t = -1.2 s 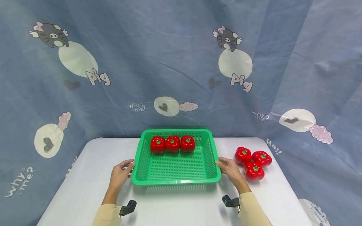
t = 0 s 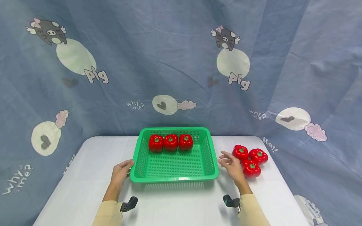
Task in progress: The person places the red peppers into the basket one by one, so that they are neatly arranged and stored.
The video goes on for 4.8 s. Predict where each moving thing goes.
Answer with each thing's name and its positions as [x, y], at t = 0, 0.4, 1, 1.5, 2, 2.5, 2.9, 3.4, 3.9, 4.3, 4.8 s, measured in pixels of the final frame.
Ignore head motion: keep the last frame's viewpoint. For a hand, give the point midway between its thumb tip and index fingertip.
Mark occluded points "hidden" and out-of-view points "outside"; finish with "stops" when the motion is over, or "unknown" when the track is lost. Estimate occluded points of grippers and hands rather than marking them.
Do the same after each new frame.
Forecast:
red bell pepper: [251, 169] [251, 169] [251, 169] [252, 169] [252, 169] [251, 169] [250, 168] [247, 163] [239, 155] [232, 152] [222, 148]
right hand: [214, 154] [230, 154] [247, 161] [246, 165] [246, 166] [245, 168] [245, 167] [242, 161] [234, 154] [228, 150] [218, 147]

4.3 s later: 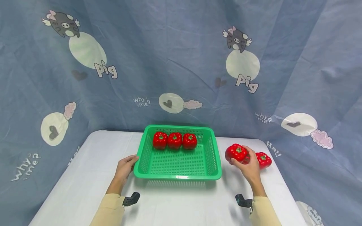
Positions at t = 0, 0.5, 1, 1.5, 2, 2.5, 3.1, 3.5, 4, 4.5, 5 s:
red bell pepper: [237, 153] [227, 149] [215, 147] [203, 147] [191, 145] [181, 145] [169, 148] [164, 149] [160, 152] [157, 155] [154, 156]
right hand: [232, 151] [222, 148] [210, 146] [197, 145] [185, 143] [175, 143] [163, 147] [158, 147] [155, 149] [152, 154] [150, 155]

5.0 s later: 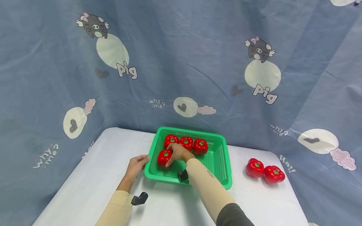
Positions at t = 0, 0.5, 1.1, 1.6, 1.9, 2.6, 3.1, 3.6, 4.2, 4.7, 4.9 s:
right hand: [161, 157] [160, 156] [172, 153] [190, 152] [198, 152] [223, 151] [246, 153] [249, 157] [247, 161] stops

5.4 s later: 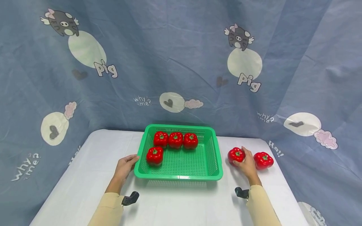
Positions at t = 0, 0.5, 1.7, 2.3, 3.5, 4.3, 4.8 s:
red bell pepper: [236, 156] [235, 156] [231, 147] [224, 141] [194, 143] [179, 147] [172, 153]
right hand: [232, 154] [229, 154] [226, 145] [218, 140] [189, 142] [173, 146] [167, 152]

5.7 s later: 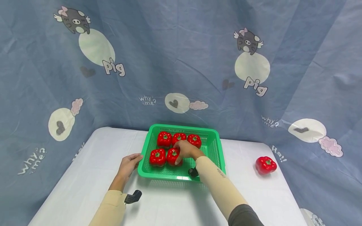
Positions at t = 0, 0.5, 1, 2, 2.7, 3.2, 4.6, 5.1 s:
red bell pepper: [266, 165] [266, 165] [266, 165] [266, 165] [266, 165] [265, 163] [253, 162] [248, 158]
right hand: [169, 155] [170, 156] [184, 149] [231, 144] [253, 154] [256, 162] [248, 161] [243, 155]

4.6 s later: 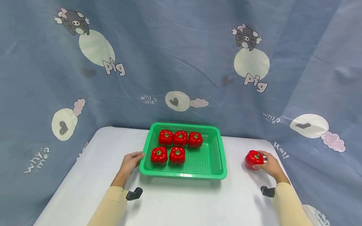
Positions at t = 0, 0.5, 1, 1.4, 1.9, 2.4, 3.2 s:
red bell pepper: [254, 159] [248, 155] [242, 149] [236, 146] [226, 142] [214, 144] [202, 148]
right hand: [249, 158] [244, 152] [238, 147] [231, 145] [222, 141] [210, 143] [197, 146]

